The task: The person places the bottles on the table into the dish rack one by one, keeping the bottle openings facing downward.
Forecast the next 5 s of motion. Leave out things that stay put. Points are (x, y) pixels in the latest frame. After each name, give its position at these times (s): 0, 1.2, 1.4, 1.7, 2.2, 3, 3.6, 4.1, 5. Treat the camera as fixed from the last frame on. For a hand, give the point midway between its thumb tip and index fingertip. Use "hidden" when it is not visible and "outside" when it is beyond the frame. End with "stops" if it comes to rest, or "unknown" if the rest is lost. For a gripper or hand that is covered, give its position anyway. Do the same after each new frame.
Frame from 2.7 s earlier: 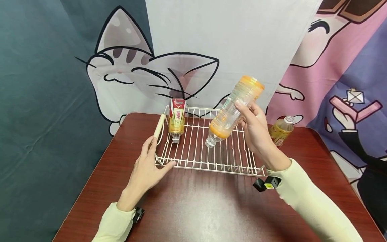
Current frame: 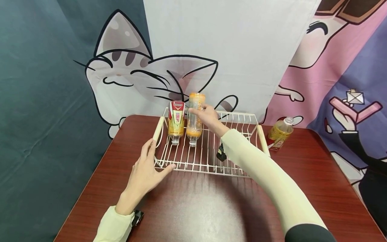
right hand: (193, 108) (194, 112) (194, 111) (195, 111) (206, 97) (244, 92) (273, 119) (287, 132) (299, 137)

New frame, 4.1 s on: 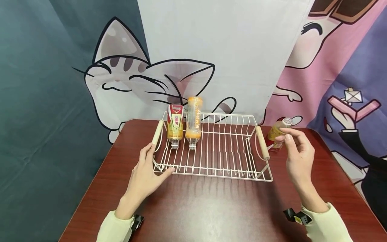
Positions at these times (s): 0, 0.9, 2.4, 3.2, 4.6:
bottle with red and yellow label: (278, 134) (278, 134) (278, 134) (285, 137) (300, 147)
right hand: (285, 132) (297, 137) (275, 138) (280, 140) (297, 151)

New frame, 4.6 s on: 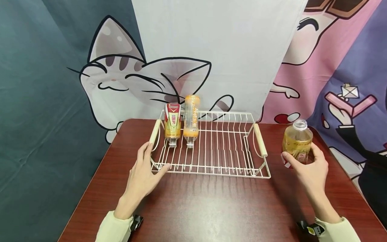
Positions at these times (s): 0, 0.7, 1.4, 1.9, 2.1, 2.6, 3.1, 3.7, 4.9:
bottle with red and yellow label: (297, 145) (293, 148) (269, 153) (253, 157) (246, 160) (238, 165) (236, 165) (236, 165) (238, 160)
left hand: (159, 153) (158, 151) (178, 156) (200, 158) (206, 159) (223, 163) (225, 165) (223, 165) (216, 163)
right hand: (294, 148) (296, 148) (275, 153) (260, 157) (254, 159) (244, 164) (241, 164) (239, 165) (250, 153)

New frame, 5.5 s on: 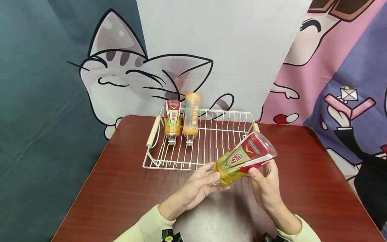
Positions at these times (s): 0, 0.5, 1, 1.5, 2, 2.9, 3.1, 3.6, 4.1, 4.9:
bottle with red and yellow label: (241, 161) (239, 159) (240, 156) (246, 151) (248, 143) (242, 114) (237, 109) (226, 107) (218, 111) (212, 121)
left hand: (225, 169) (223, 169) (216, 169) (190, 164) (173, 157) (167, 157) stops
right hand: (250, 153) (247, 153) (248, 152) (254, 144) (253, 135) (246, 106) (241, 100) (228, 98) (219, 102) (213, 112)

